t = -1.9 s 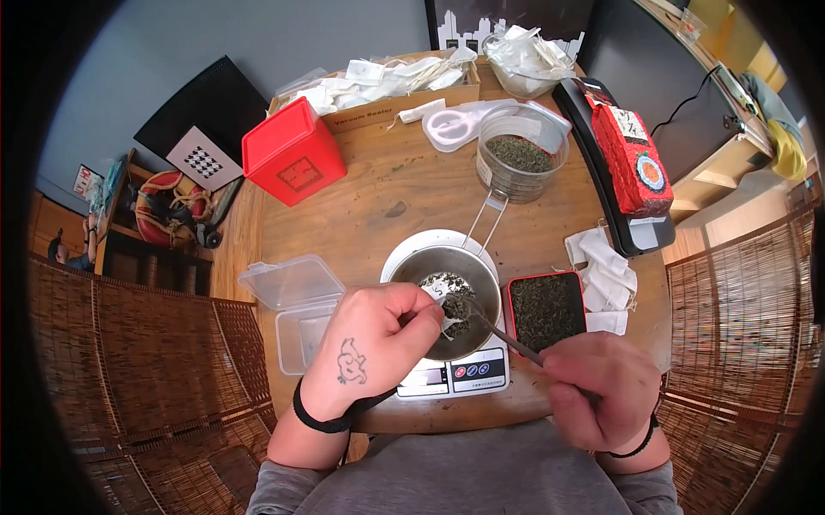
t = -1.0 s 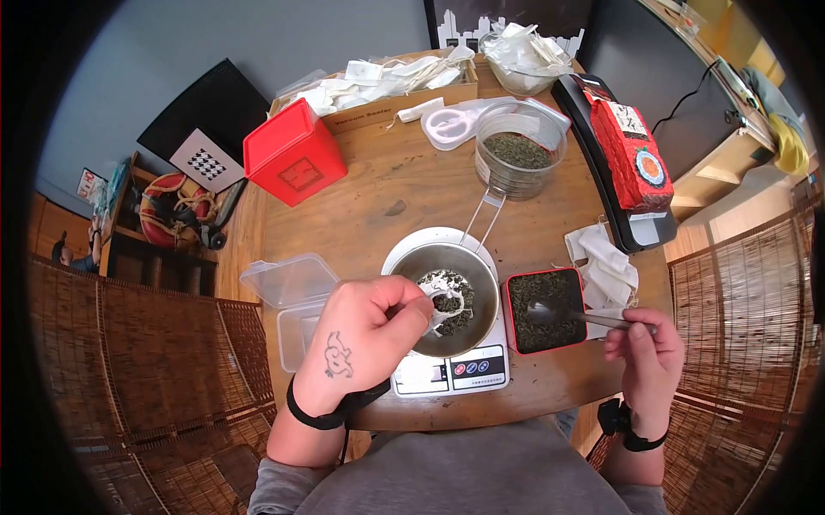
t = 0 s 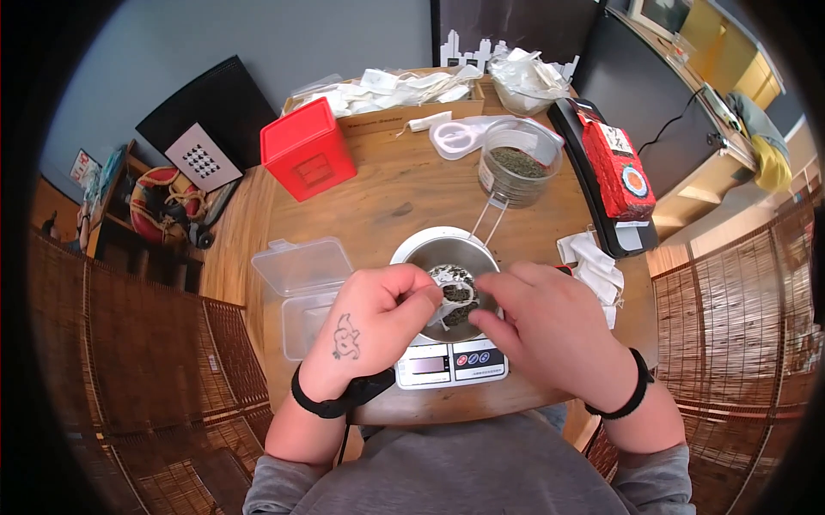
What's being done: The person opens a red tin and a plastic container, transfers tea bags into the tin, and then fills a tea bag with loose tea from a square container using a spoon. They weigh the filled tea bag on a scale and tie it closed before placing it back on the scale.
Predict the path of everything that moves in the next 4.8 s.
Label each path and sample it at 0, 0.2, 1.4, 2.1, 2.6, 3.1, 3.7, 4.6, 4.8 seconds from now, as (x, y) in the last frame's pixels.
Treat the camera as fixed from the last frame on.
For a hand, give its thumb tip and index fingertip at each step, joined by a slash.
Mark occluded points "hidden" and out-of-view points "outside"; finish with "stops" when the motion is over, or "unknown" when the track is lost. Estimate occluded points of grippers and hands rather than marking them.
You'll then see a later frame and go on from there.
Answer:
white drawstring tea bag: (455, 295) (446, 294) (460, 307) (380, 306) (301, 321) (316, 329) (317, 333) stops
left hand: (433, 293)/(435, 301) (423, 297)/(425, 305) (379, 305)/(378, 309) (284, 332)/(299, 341) (243, 347)/(251, 348) (265, 327)/(263, 328) (304, 344)/(305, 342) (542, 384)/(542, 375) (529, 386)/(530, 379)
right hand: (485, 310)/(493, 289) (470, 307)/(478, 303) (530, 302)/(543, 318) (466, 317)/(483, 327) (342, 323)/(361, 320) (296, 313)/(316, 311) (574, 398)/(574, 394) (615, 328)/(617, 322) (608, 332)/(612, 333)

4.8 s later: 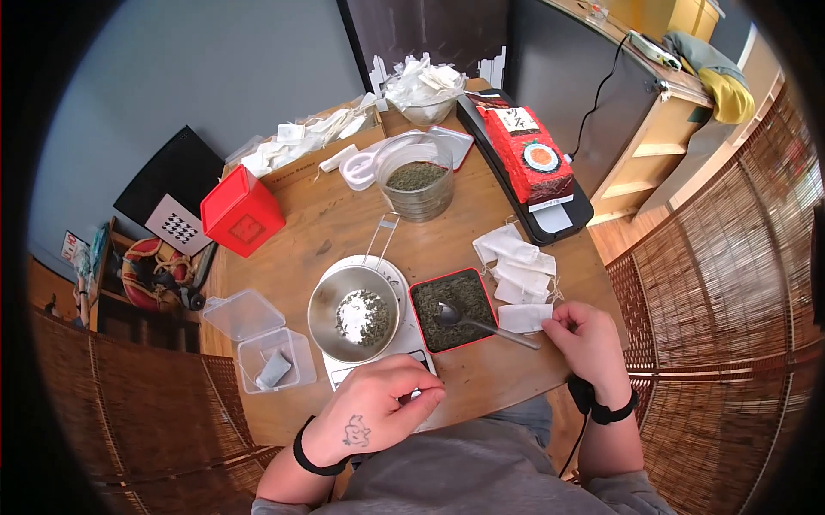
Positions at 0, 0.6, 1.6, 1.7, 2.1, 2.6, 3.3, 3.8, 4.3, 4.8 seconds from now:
metal spoon: (485, 327) (485, 327) (485, 327) (485, 327) (485, 327) (489, 323) (488, 311) (501, 310) (442, 310) (398, 316)
white drawstring tea bag: (525, 318) (435, 363) (359, 348) (357, 346) (338, 333) (357, 313) (362, 308) (366, 305) (367, 310) (359, 310)
left hand: (436, 397)/(437, 389) (420, 422)/(426, 409) (360, 379)/(359, 372) (357, 374)/(354, 370) (335, 344)/(327, 354) (348, 325)/(349, 327) (356, 314)/(349, 316) (359, 305)/(355, 313) (361, 311)/(355, 319) (350, 315)/(351, 320)
right hand: (548, 326)/(556, 324) (468, 382)/(482, 376) (393, 412)/(376, 378) (393, 411)/(378, 378) (538, 375)/(542, 368) (518, 357)/(524, 320) (510, 315)/(506, 310) (549, 305)/(536, 300) (491, 312)/(478, 298) (412, 319)/(410, 308)

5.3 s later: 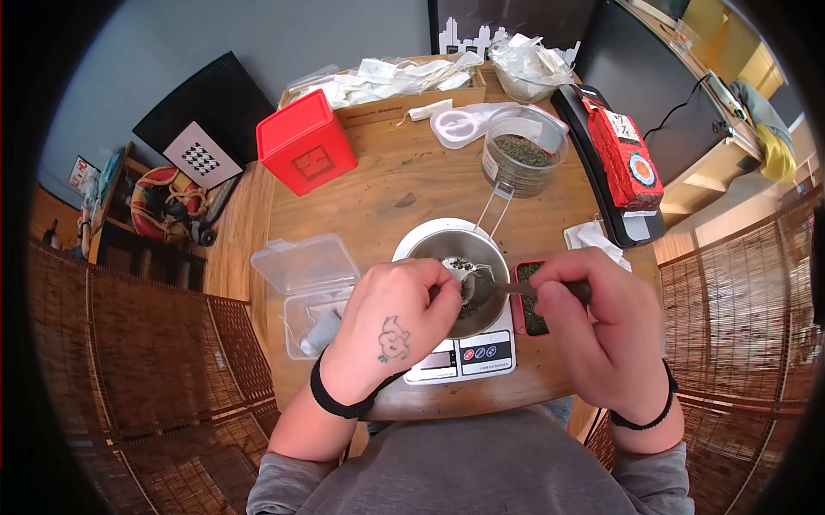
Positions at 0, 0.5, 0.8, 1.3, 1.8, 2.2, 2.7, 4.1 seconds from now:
metal spoon: (518, 288) (594, 298) (587, 304) (585, 303) (577, 292) (555, 292) (543, 299) (592, 309)
white drawstring tea bag: (463, 283) (464, 282) (476, 277) (487, 274) (492, 281) (485, 282) (480, 289) (482, 281)
left hand: (453, 287)/(445, 293) (456, 281)/(448, 287) (468, 273)/(458, 281) (482, 272)/(470, 278) (486, 278)/(472, 285) (481, 282)/(470, 289) (470, 287)/(459, 295) (472, 278)/(460, 284)
right hand: (549, 291)/(544, 279) (626, 304)/(621, 297) (618, 304)/(607, 298) (629, 302)/(618, 298) (625, 294)/(612, 285) (590, 297)/(578, 286) (562, 311)/(561, 299) (619, 304)/(609, 301)

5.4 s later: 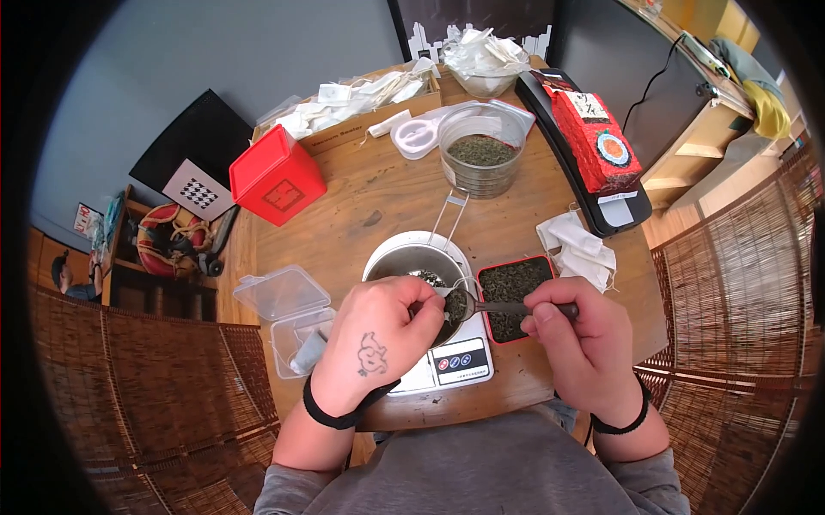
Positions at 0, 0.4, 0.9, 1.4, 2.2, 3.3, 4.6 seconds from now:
metal spoon: (505, 306) (484, 312) (462, 313) (522, 312) (563, 303) (501, 307) (566, 285)
white drawstring tea bag: (445, 301) (438, 304) (433, 303) (422, 310) (432, 301) (445, 301) (416, 310)
left hand: (437, 301)/(430, 308) (426, 305)/(420, 311) (419, 306)/(417, 309) (405, 308)/(403, 315) (418, 295)/(414, 303) (436, 300)/(427, 303) (401, 309)/(397, 316)
right hand: (537, 311)/(531, 300) (512, 319)/(510, 305) (481, 326)/(481, 312) (568, 320)/(564, 309) (600, 299)/(586, 295) (529, 311)/(524, 301) (610, 280)/(599, 277)

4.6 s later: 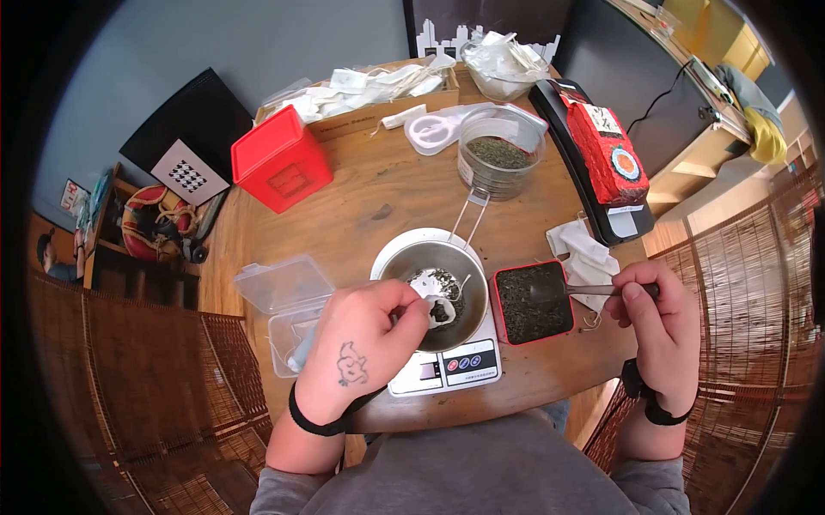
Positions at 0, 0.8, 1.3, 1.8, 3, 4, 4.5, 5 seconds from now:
metal spoon: (589, 290) (573, 308) (552, 292) (527, 298) (550, 306) (582, 300) (565, 315) (568, 314)
white drawstring tea bag: (438, 309) (460, 293) (467, 294) (462, 297) (437, 306) (448, 298) (459, 282) (456, 285)
left hand: (424, 307)/(417, 315) (446, 289)/(437, 296) (456, 290)/(447, 298) (454, 295)/(443, 300) (419, 295)/(411, 308) (431, 290)/(426, 298) (444, 279)/(436, 288) (440, 280)/(433, 289)
right hand: (630, 287)/(620, 283) (613, 304)/(600, 299) (604, 289)/(587, 279) (553, 303)/(550, 290) (597, 305)/(586, 295) (623, 312)/(614, 305) (588, 328)/(581, 319) (613, 308)/(601, 306)

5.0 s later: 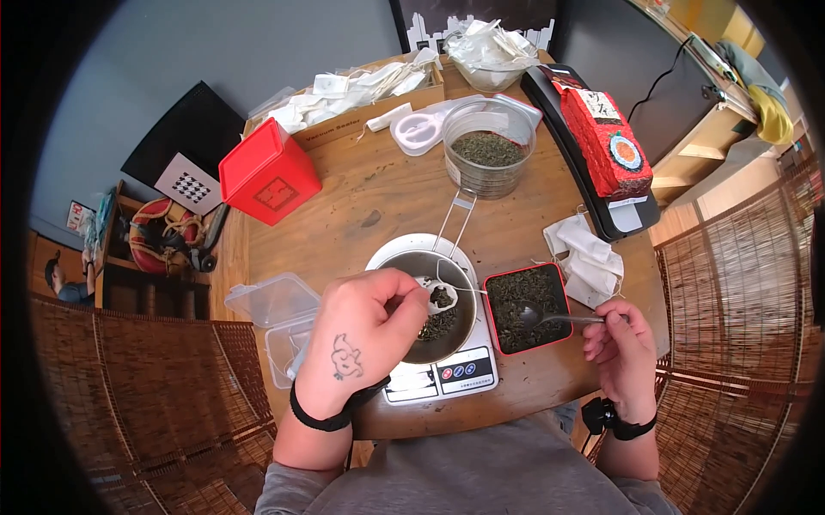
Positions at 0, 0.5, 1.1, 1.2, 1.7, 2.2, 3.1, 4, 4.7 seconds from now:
metal spoon: (567, 318) (560, 306) (503, 326) (494, 333) (515, 342) (561, 344) (577, 337) (586, 359) hidden
white drawstring tea bag: (440, 297) (442, 303) (440, 305) (440, 305) (426, 308) (421, 316) (336, 333) (423, 327) (426, 335)
left hand: (421, 294)/(416, 303) (424, 296)/(420, 303) (430, 305)/(423, 311) (428, 306)/(420, 312) (411, 306)/(404, 315) (400, 310)/(399, 315) (309, 330)/(320, 335) (400, 326)/(400, 325) (411, 323)/(446, 291)
right hand: (615, 312)/(602, 309) (631, 301)/(613, 291) (538, 340)/(535, 321) (526, 356)/(521, 338) (556, 378)/(546, 365) (607, 362)/(599, 353) (624, 351)/(619, 338) (461, 338)/(461, 323) (451, 330)/(459, 324)

